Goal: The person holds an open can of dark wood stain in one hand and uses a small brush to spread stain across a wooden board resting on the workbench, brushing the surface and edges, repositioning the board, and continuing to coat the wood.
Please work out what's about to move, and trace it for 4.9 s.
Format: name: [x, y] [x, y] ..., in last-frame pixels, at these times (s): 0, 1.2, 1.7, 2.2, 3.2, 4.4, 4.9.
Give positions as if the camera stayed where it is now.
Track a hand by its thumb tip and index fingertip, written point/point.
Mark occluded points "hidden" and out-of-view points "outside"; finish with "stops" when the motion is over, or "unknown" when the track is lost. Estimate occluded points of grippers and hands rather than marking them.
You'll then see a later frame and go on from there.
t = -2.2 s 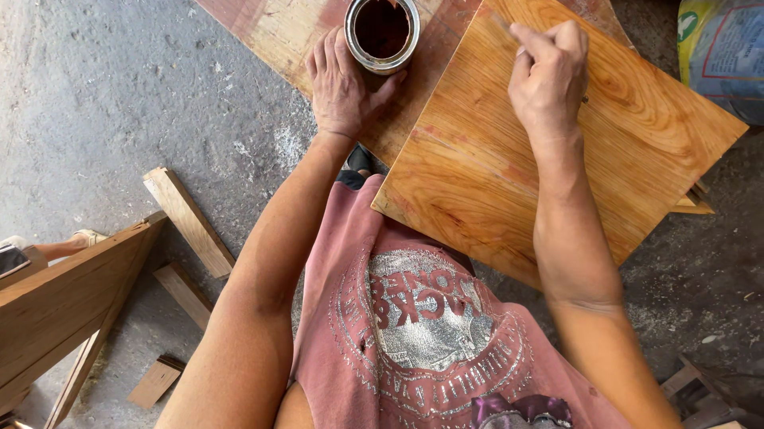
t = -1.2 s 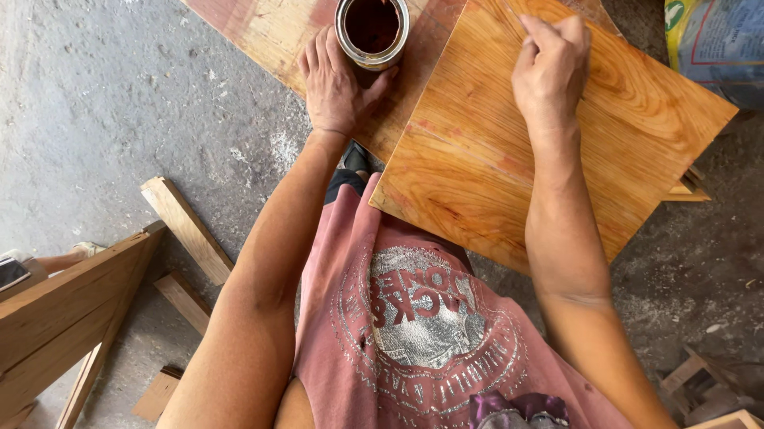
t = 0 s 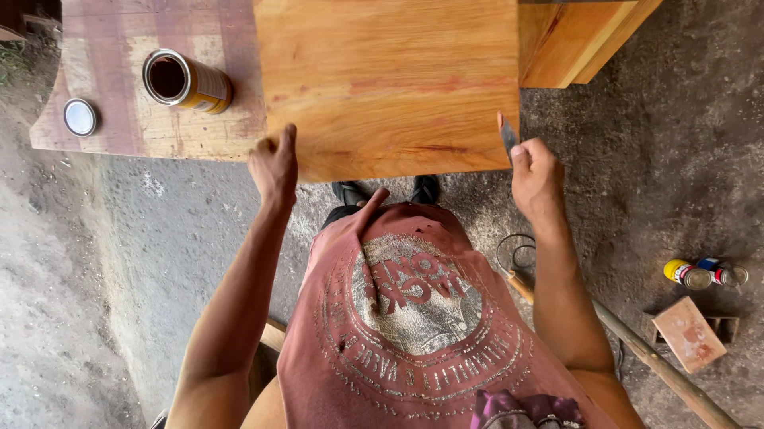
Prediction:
square wooden board: [392, 69] [352, 122] [232, 138] stops
pointed flat metal blade: [510, 141] [449, 200] [439, 201] [346, 140] [356, 137] hidden hidden
left hand: [290, 128]/[279, 154] [363, 191]/[334, 146] [338, 186]/[323, 162] [316, 152]/[245, 120] [320, 147]/[251, 115] [317, 138]/[254, 103] [317, 138]/[253, 101]
right hand: [514, 149]/[516, 157] [459, 214]/[458, 199] [449, 219]/[447, 201] [357, 147]/[342, 132] [363, 150]/[349, 136] unknown

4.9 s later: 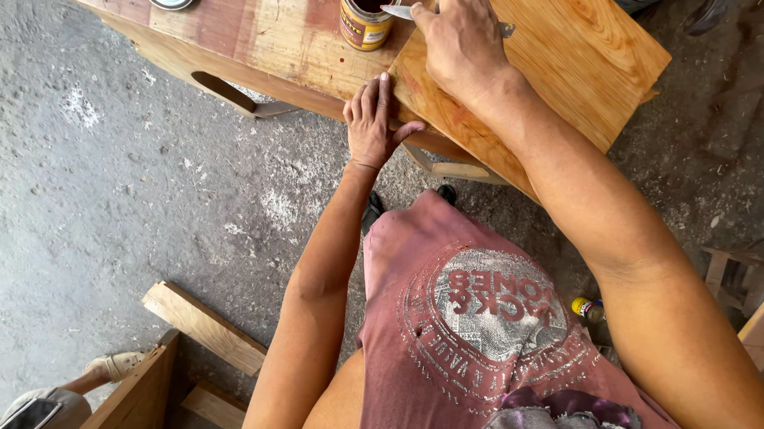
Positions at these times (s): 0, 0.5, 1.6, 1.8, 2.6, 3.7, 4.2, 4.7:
pointed flat metal blade: hidden hidden [511, 185] [520, 196] [549, 211] [538, 228] [561, 197] [542, 210]
left hand: [431, 122]/[384, 63] [426, 120]/[379, 59] [507, 216]/[502, 226] [508, 212]/[510, 223] [491, 182]/[489, 152] [501, 180]/[497, 150] [507, 176]/[503, 146] [496, 177]/[494, 149]

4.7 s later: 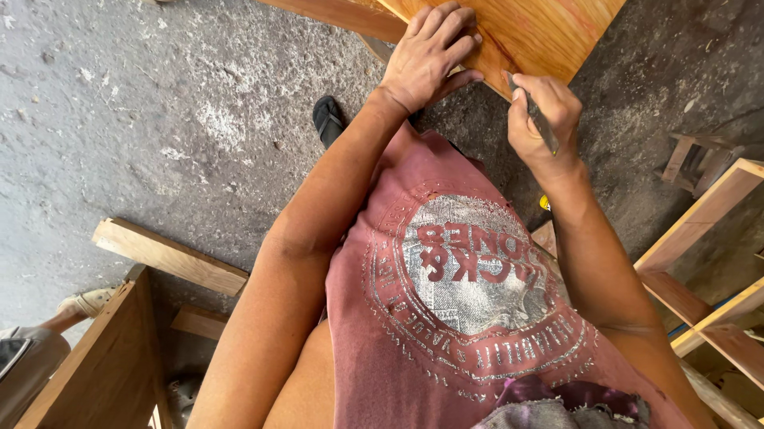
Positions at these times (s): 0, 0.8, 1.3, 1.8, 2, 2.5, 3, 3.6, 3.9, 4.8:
pointed flat metal blade: [534, 116] [609, 115] outside outside outside outside [698, 13] [564, 111] [557, 88] [532, 113]
left hand: [480, 74]/[478, 33] [479, 69]/[475, 28] [446, 70]/[450, 33] [414, 94]/[402, 17] [417, 101]/[400, 26] [412, 93]/[398, 17] [427, 72]/outside [463, 77]/outside [470, 76]/outside [465, 77]/outside
right hand: [519, 91]/[518, 79] [574, 103]/[564, 100] outside outside outside outside [689, 8]/outside [538, 82]/[539, 76] [525, 61]/[519, 54] [508, 85]/[504, 78]

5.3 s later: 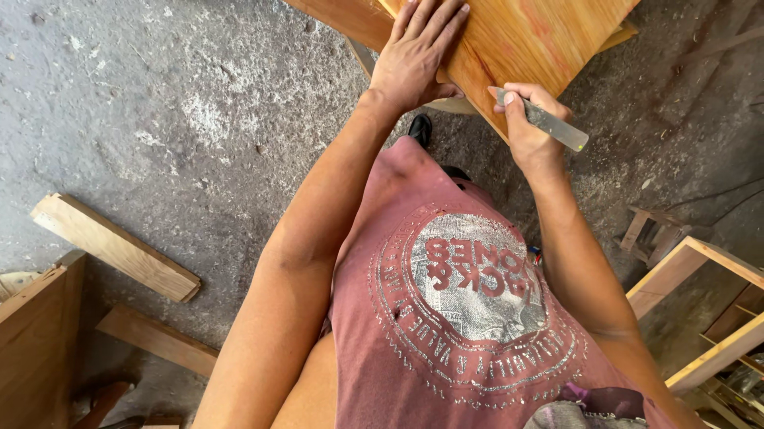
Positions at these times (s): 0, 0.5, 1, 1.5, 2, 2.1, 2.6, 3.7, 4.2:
pointed flat metal blade: [541, 119] [512, 129] [559, 107] [521, 120] [521, 107] [519, 97] [534, 112] [605, 58] [592, 69]
left hand: [456, 99]/[463, 4] [452, 96]/[454, 6] [455, 91]/outside [435, 95]/outside [413, 92]/outside [410, 94]/outside [406, 87]/outside [302, 121]/[263, 107] outside
right hand: [511, 93]/[506, 88] [494, 98]/[492, 92] [525, 88]/[523, 82] [487, 109]/[488, 96] [484, 103]/[487, 91] [484, 100]/[486, 89] [505, 99]/[500, 96] [619, 58]/[618, 25] [587, 89]/[606, 65]

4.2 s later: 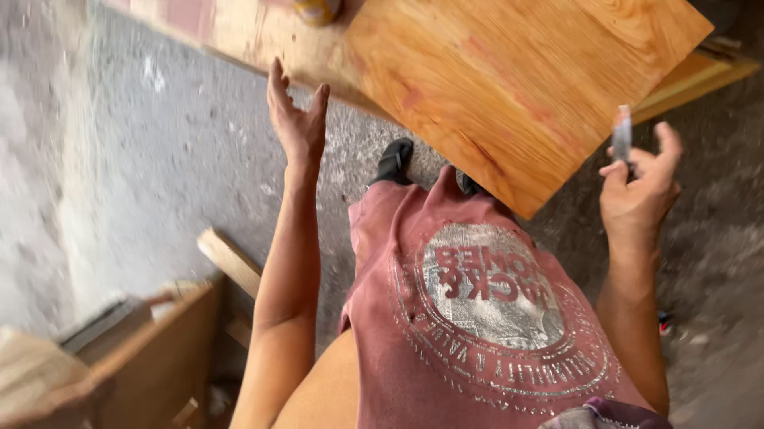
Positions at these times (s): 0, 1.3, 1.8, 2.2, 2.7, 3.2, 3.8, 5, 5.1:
open yellow can of wood stain: [316, 10] [412, 113] [362, 73] [349, 70] [344, 75] [348, 77] [356, 85] [345, 84] [344, 84]
pointed flat metal blade: [622, 141] [419, 112] [509, 136] [489, 117] [493, 125] [480, 126] [470, 132] [505, 85] [522, 80]
left hand: [325, 89]/[275, 57] [409, 140]/[390, 74] [369, 107]/[322, 38] [366, 104]/[318, 37] [363, 110]/[318, 43] [367, 112]/[323, 43] [368, 119]/[329, 50] [362, 119]/[321, 52] [361, 118]/[319, 52]
right hand: [618, 161]/[638, 137] [423, 141]/[427, 113] [527, 154]/[529, 142] [501, 142]/[497, 123] [505, 151]/[500, 128] [490, 151]/[487, 131] [491, 149]/[483, 131] [517, 100]/[513, 81] [523, 109]/[520, 88]

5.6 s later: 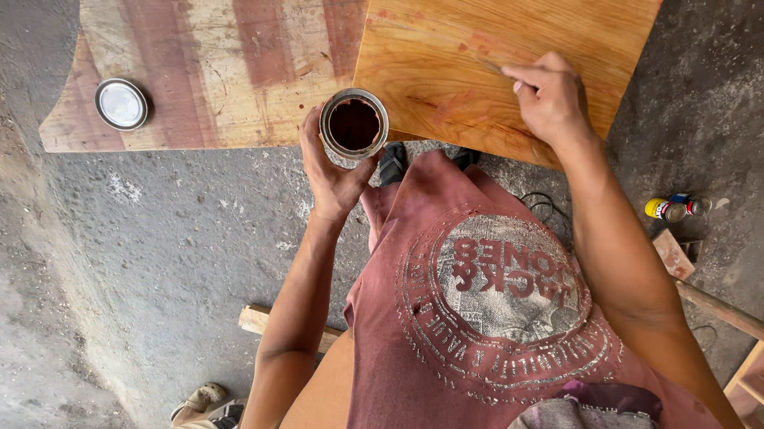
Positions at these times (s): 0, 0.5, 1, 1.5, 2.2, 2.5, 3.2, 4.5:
open yellow can of wood stain: [353, 125] [355, 127] [368, 126] [381, 125] [386, 125] [384, 124] [379, 124] [405, 131]
pointed flat metal blade: [497, 68] [488, 44] [547, 166] [549, 172] [533, 176] [532, 170] [541, 173] [533, 159]
left hand: [378, 150]/[322, 107] [379, 152]/[326, 109] [393, 154]/[341, 102] [402, 156]/[357, 97] [407, 157]/[365, 97] [405, 156]/[361, 96] [403, 156]/[360, 98] [415, 160]/[384, 105]
right hand: [518, 80]/[506, 64] [509, 58]/[492, 42] [563, 190]/[561, 172] [556, 196]/[556, 175] [543, 197]/[544, 177] [538, 191]/[538, 168] [546, 195]/[548, 175] [545, 179]/[543, 161]

